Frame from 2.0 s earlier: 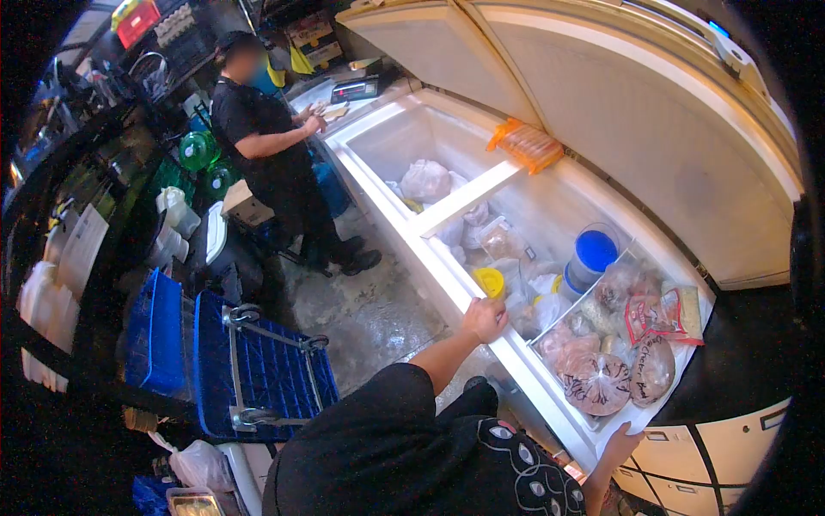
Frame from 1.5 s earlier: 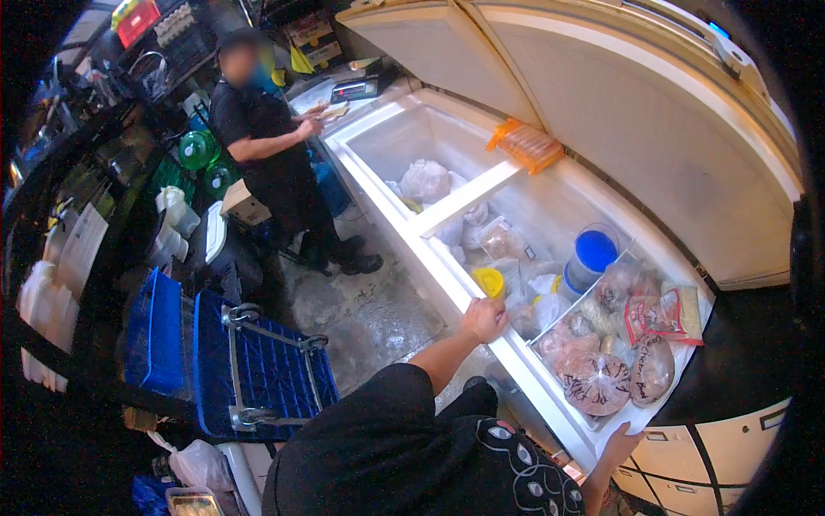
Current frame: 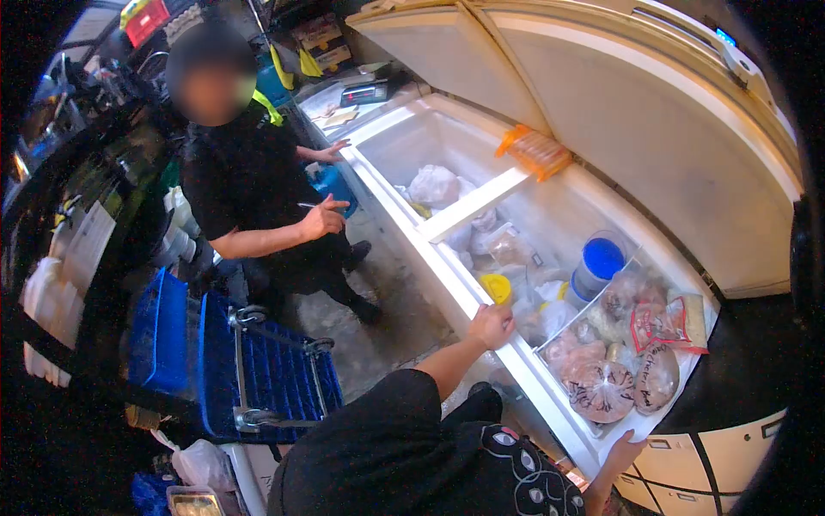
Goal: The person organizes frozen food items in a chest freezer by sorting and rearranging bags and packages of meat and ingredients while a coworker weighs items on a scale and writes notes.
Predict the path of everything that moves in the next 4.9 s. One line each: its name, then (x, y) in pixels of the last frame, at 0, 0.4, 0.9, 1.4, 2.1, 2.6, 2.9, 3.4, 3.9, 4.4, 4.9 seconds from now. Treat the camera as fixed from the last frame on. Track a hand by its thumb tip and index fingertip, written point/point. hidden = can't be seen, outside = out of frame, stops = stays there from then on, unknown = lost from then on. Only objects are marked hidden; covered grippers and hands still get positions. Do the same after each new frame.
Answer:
clear bag of brownish meat with a handwritten label: (656, 378) (656, 378) (656, 378) (656, 378) (656, 378) (656, 378) (648, 384) (634, 382) (636, 385) (636, 383) (644, 387)
left hand: (511, 322)/(510, 317) (511, 322)/(509, 319) (508, 322)/(503, 321) (516, 321)/(512, 320) (509, 319)/(511, 311) (574, 419)/(577, 416) (650, 398)/(663, 391) (625, 366)/(634, 346) (623, 396)/(625, 379) (623, 396)/(611, 394) (650, 385)/(641, 394)

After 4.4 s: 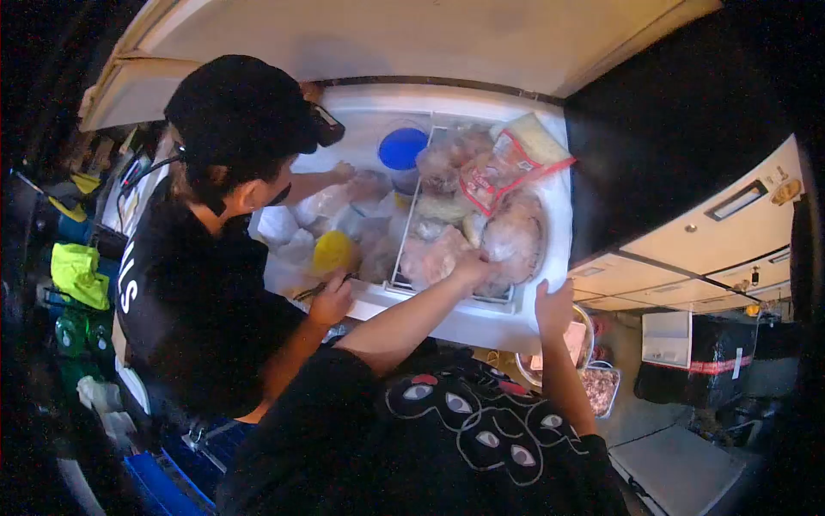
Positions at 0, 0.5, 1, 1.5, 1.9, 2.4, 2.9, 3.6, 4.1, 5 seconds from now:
clear bag of brownish meat with a handwritten label: (513, 240) (524, 243) (459, 269) (356, 197) (342, 209) (351, 219) (354, 216) (358, 194) stops
red-trimmed frozen food package: (498, 172) (498, 172) (498, 172) (498, 172) (498, 172) (498, 172) (498, 172) (498, 172) (499, 168) (464, 256)
left hand: (504, 265)/(492, 270) (523, 237)/(522, 251) (439, 221)/(441, 233) (331, 161)/(337, 166) (324, 176)/(324, 180) (342, 192)/(343, 193) (358, 212)/(355, 211) (374, 193)/(372, 190) (481, 185)/(482, 188) (437, 260)/(432, 240)
right hand: (546, 282)/(565, 284) (545, 283)/(561, 282) (549, 283)/(567, 284) (546, 279)/(565, 283) (546, 278)/(568, 277) (553, 292)/(573, 284) (559, 307)/(581, 303) (545, 283)/(563, 282) stops

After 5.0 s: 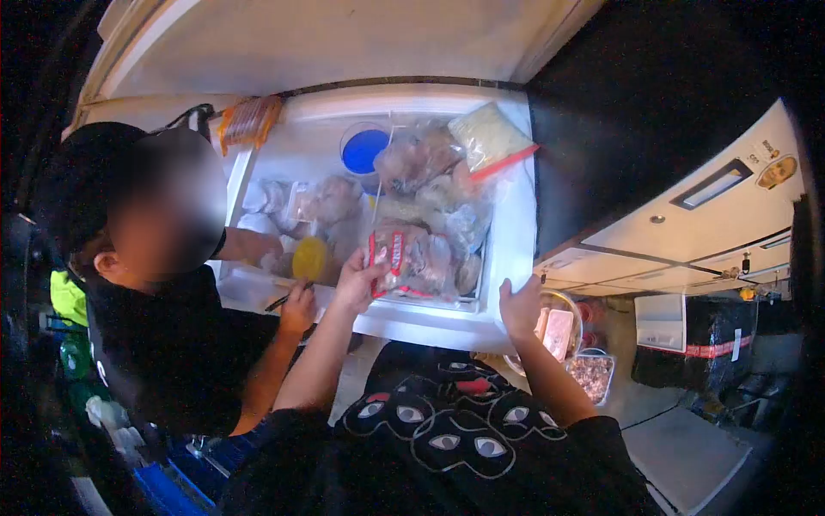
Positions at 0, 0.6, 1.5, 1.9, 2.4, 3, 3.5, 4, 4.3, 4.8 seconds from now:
red-trimmed frozen food package: (412, 261) (302, 245) (286, 235) (306, 210) (321, 229) (294, 229) (254, 243) (329, 255) (395, 265) (447, 267)
left hand: (388, 266)/(384, 246) (287, 246)/(280, 237) (281, 238)/(269, 233) (398, 182)/(395, 181) (479, 186)/(479, 185) (329, 178)/(328, 178) (410, 150)/(404, 151) (346, 160)/(347, 159) (357, 271)/(362, 249) (355, 290)/(353, 284)

